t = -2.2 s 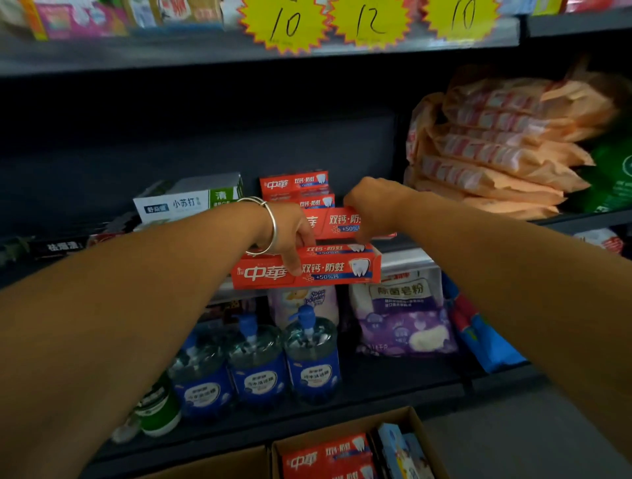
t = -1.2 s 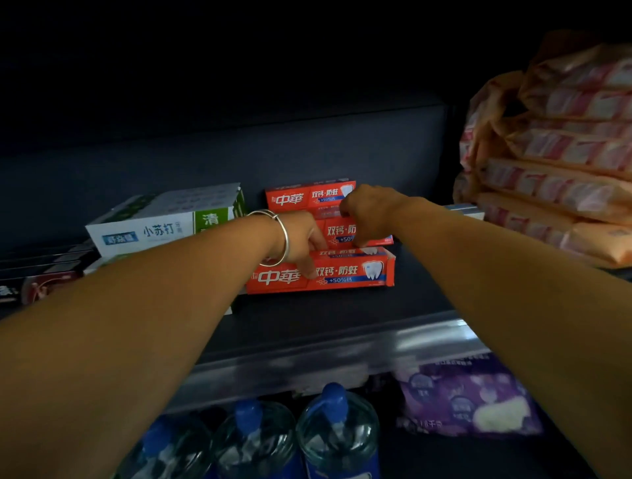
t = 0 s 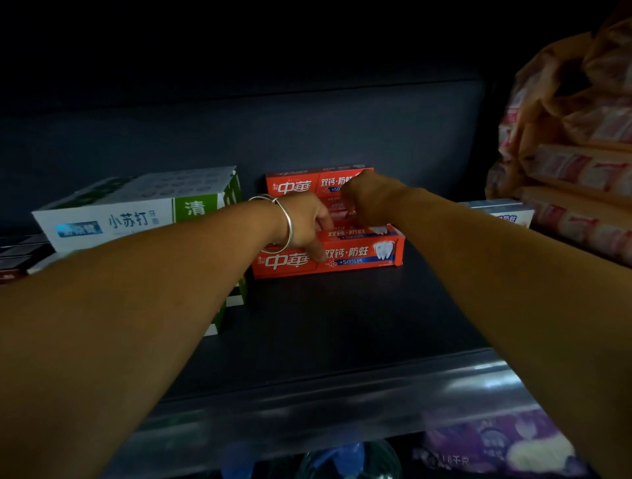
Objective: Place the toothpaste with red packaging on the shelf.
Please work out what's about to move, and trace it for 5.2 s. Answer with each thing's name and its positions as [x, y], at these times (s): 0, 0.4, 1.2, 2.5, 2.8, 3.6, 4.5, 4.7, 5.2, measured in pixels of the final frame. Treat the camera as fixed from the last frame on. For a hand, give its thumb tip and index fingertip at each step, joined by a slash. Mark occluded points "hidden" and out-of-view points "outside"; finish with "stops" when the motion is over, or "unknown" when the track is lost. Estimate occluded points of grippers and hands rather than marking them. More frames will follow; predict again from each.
red toothpaste box: [329, 253] [331, 250] [361, 248] [360, 248] [361, 248] [359, 249] [338, 244] [335, 243] [333, 239]
red toothpaste box: [333, 216] [337, 217] [356, 218] stops
left hand: [329, 260]/[333, 227] [330, 257]/[335, 225] [346, 252]/[356, 218] [347, 253]/[353, 219] [347, 253]/[354, 218] [349, 249]/[345, 218] [333, 247]/[337, 218] [325, 243]/[336, 215] [323, 239]/[329, 208]
right hand: [353, 220]/[342, 188] [353, 213]/[353, 192] [438, 222]/[428, 227] [446, 241]/[436, 234] [443, 235]/[434, 230] [422, 235]/[421, 228] [406, 244]/[403, 225] [400, 239]/[402, 228] [399, 242]/[397, 219]

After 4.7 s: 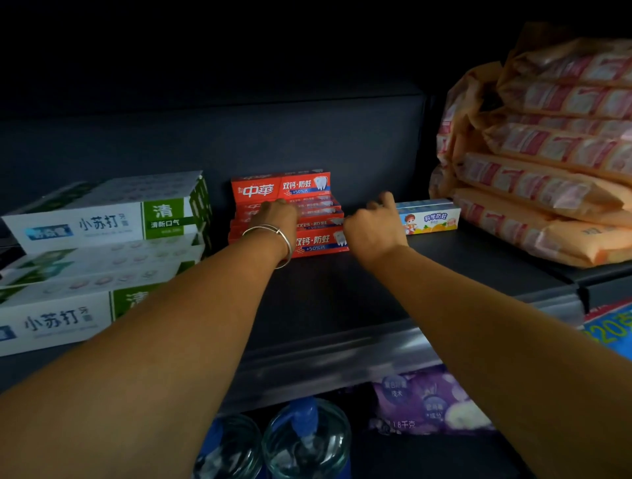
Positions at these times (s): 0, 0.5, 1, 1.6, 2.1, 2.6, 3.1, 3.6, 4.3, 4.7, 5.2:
red toothpaste box: [293, 240] [292, 236] [290, 220] stops
left hand: [284, 240]/[295, 215] [283, 236]/[288, 209] [291, 251]/[299, 226] [397, 465]/[378, 390] outside outside outside outside outside outside outside
right hand: [348, 235]/[350, 226] [348, 237]/[347, 218] [359, 246]/[352, 228] outside/[428, 424] outside outside outside outside outside outside outside

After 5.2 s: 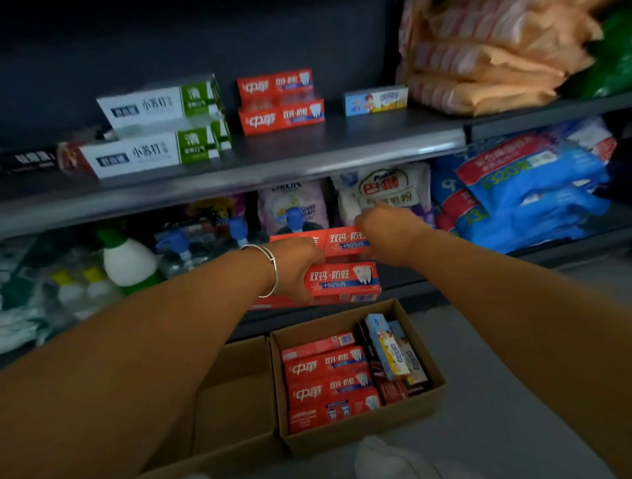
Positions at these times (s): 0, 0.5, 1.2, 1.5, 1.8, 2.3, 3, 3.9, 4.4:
red toothpaste box: [324, 243] [315, 143] [292, 66] [291, 77] [293, 91] [292, 101] [293, 110] [290, 119] [288, 123]
red toothpaste box: [318, 282] [303, 191] [282, 106] [283, 110] [285, 118] [282, 119] [283, 120] [287, 113] [282, 88]
left hand: [317, 299]/[322, 268] [305, 211]/[315, 173] [287, 122]/[294, 92] [288, 126]/[294, 100] [286, 131]/[295, 106] [284, 130]/[293, 106] [286, 132]/[293, 107] [289, 127]/[293, 99] [285, 99]/[288, 67]
right hand: [358, 247]/[358, 229] [361, 149]/[359, 132] [324, 80]/[326, 58] [319, 89]/[320, 66] [316, 98]/[315, 74] [311, 105]/[308, 78] [313, 102]/[312, 94] [296, 92]/[300, 94] [307, 90]/[302, 76]

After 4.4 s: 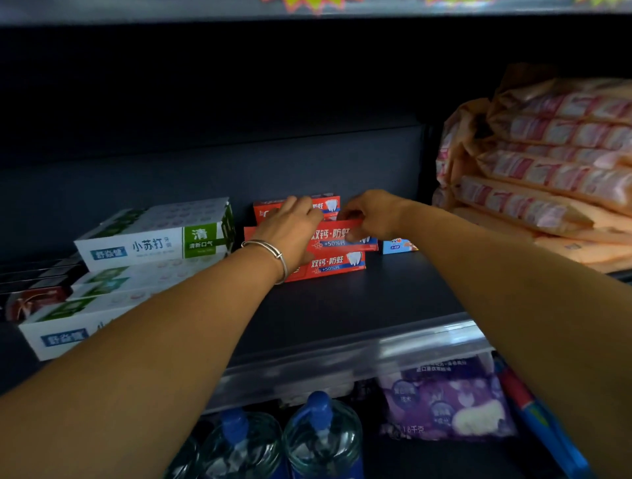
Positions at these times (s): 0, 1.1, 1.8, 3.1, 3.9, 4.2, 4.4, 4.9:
red toothpaste box: [312, 237] [296, 213] [296, 213] [301, 216] stops
left hand: [316, 249]/[321, 211] [277, 224]/[271, 232] [277, 240]/[276, 234] [325, 286]/[316, 256] outside outside outside outside
right hand: [344, 238]/[336, 217] [325, 207]/[322, 197] [334, 201]/[331, 197] [371, 274]/[352, 250] outside outside outside outside

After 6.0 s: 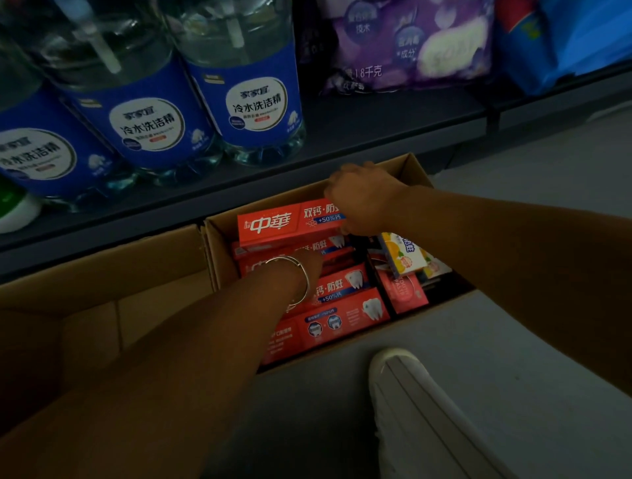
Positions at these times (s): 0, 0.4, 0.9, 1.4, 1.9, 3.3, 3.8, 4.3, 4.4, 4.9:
red toothpaste box: [295, 221] [297, 206] outside hidden hidden outside outside outside outside outside
red toothpaste box: [312, 292] [310, 286] [283, 192] hidden hidden outside outside outside outside outside
left hand: [310, 293]/[314, 275] [314, 297]/[315, 258] [310, 219]/[314, 144] unknown
right hand: [336, 229]/[324, 192] [341, 218]/[331, 179] [382, 38]/outside unknown

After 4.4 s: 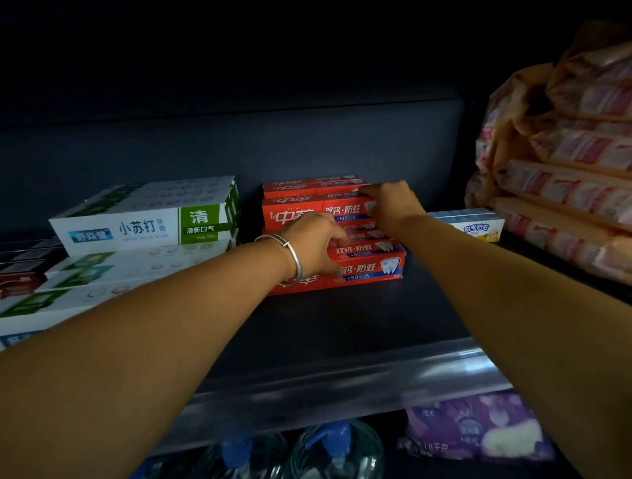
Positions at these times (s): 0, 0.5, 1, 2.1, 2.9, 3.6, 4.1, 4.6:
red toothpaste box: [334, 268] [334, 266] [334, 267] [333, 269] [353, 367] hidden hidden hidden
left hand: [349, 271]/[350, 239] [348, 269]/[354, 236] [351, 268]/[350, 234] [355, 262]/[349, 230] outside/[430, 432] outside outside outside
right hand: [365, 203]/[361, 189] [367, 200]/[361, 186] [363, 193]/[364, 190] [362, 210]/[365, 192] outside/[423, 391] outside outside outside

